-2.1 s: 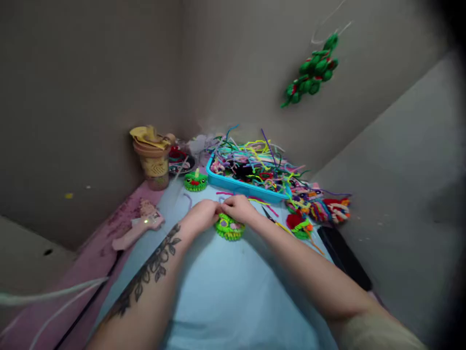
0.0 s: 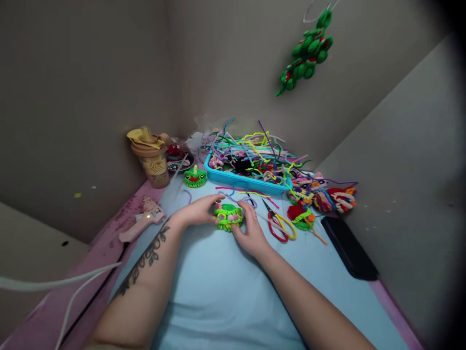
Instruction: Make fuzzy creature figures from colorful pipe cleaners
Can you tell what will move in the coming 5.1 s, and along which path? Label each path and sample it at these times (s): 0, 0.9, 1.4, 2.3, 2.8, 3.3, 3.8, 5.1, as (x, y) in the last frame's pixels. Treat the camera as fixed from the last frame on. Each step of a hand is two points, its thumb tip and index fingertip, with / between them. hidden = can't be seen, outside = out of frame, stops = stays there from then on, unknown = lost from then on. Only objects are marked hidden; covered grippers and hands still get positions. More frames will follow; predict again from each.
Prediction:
green pipe cleaner creature with pink eyes: (229, 216) (243, 224) (237, 224) (238, 222) (237, 221) (240, 224) (239, 220) (241, 220)
left hand: (216, 223)/(227, 198) (219, 232)/(223, 193) (221, 234)/(223, 191) (225, 234)/(223, 191) (225, 230)/(225, 191) (224, 232)/(223, 191) (226, 227)/(223, 191) (223, 233)/(219, 187)
right hand: (236, 225)/(238, 203) (237, 231)/(238, 205) (230, 226)/(234, 202) (231, 225)/(235, 202) (231, 226)/(235, 202) (239, 229)/(237, 206) (240, 223)/(238, 204) (240, 226)/(239, 225)

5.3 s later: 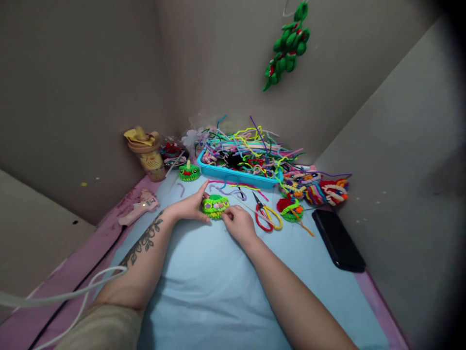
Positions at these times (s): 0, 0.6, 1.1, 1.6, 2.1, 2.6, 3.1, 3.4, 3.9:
small yellow coiled pipe cleaner: (219, 214) (217, 215) (222, 207) (225, 205) (230, 208) stops
left hand: (210, 223)/(207, 181) (207, 219)/(207, 180) (208, 206)/(209, 189) (222, 202)/(220, 205) (225, 208)/(224, 206) (223, 208)/(226, 209) (221, 206)/(224, 210) (222, 208)/(228, 207) (216, 203)/(223, 206)
right hand: (225, 215)/(224, 216) (225, 217)/(221, 218) (232, 211)/(230, 214) (228, 211)/(233, 199) (226, 211)/(225, 209) (227, 210)/(225, 212) (229, 208)/(228, 216) (227, 209)/(227, 213) (224, 210)/(224, 207)

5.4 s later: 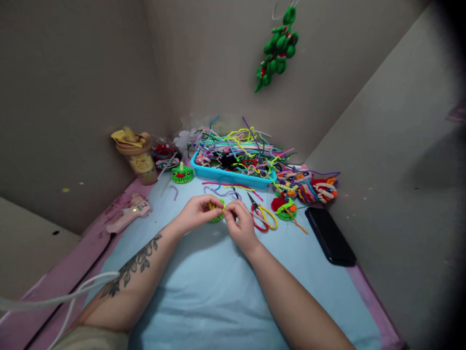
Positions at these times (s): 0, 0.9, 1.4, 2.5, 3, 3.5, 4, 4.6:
left hand: (223, 211)/(222, 208) (224, 210)/(221, 194) (223, 212)/(218, 196) (223, 208)/(218, 198) (224, 211)/(221, 208) stops
right hand: (227, 211)/(226, 217) (226, 211)/(226, 216) (226, 215)/(220, 213) (229, 209)/(225, 203) (229, 210)/(223, 206) (229, 211)/(224, 211) (228, 206)/(228, 212) (227, 210)/(228, 205)

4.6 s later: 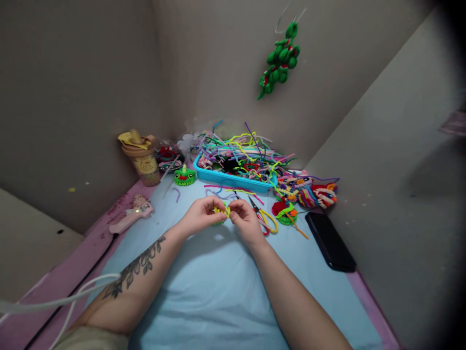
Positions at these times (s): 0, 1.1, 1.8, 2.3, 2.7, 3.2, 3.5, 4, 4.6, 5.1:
small yellow coiled pipe cleaner: (221, 211) (222, 213) (220, 213) (221, 214) (223, 214) (222, 215) (220, 210) (222, 209) (224, 211) (219, 223)
left hand: (229, 216)/(224, 211) (229, 219)/(222, 212) (224, 218)/(223, 213) (225, 218)/(223, 214) (228, 219)/(224, 212) (228, 219)/(224, 213) (229, 216)/(221, 208) (228, 215)/(221, 203) (226, 212)/(220, 209) (209, 225)/(215, 196)
right hand: (230, 213)/(230, 207) (231, 215)/(230, 218) (232, 212)/(231, 218) (230, 210)/(233, 215) (230, 212)/(233, 218) (230, 214)/(235, 218) (231, 208)/(232, 212) (227, 210)/(230, 215) (226, 215)/(221, 208) (221, 225)/(218, 225)

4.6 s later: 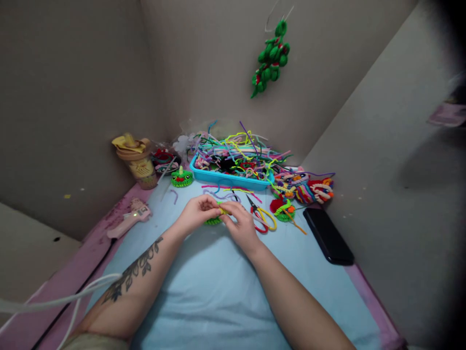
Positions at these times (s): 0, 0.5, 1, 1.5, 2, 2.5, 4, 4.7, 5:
green pipe cleaner creature with pink eyes: (213, 219) (208, 212) (209, 212) (210, 210) (218, 201) (222, 200) (224, 199) stops
small yellow coiled pipe cleaner: (221, 211) (218, 223) (214, 221) (214, 216) (218, 210) (221, 209) (221, 207) stops
left hand: (224, 211)/(217, 209) (208, 225)/(213, 196) (209, 225)/(211, 189) (212, 220)/(209, 187) (211, 201)/(207, 193) (214, 203)/(212, 193) (218, 203)/(216, 195) (212, 196)/(214, 189) (217, 199)/(213, 189)
right hand: (223, 214)/(218, 208) (220, 225)/(216, 225) (215, 224)/(213, 224) (218, 220)/(214, 221) (225, 212)/(223, 213) (228, 210)/(225, 211) (228, 207)/(229, 207) stops

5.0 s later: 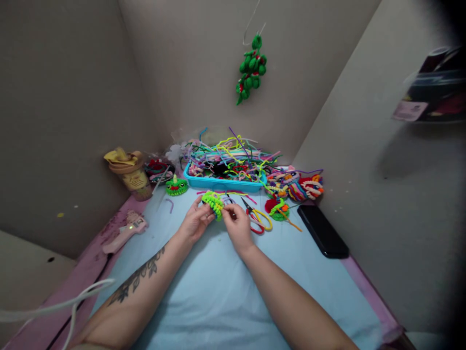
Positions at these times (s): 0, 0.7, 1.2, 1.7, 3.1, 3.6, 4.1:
left hand: (211, 206)/(207, 196) (213, 208)/(205, 192) (217, 210)/(211, 194) stops
right hand: (226, 211)/(223, 211) (224, 212)/(222, 213) (223, 210)/(223, 211) (226, 210)/(223, 212) (225, 207)/(234, 199) (225, 208)/(233, 203) (224, 207)/(231, 199)

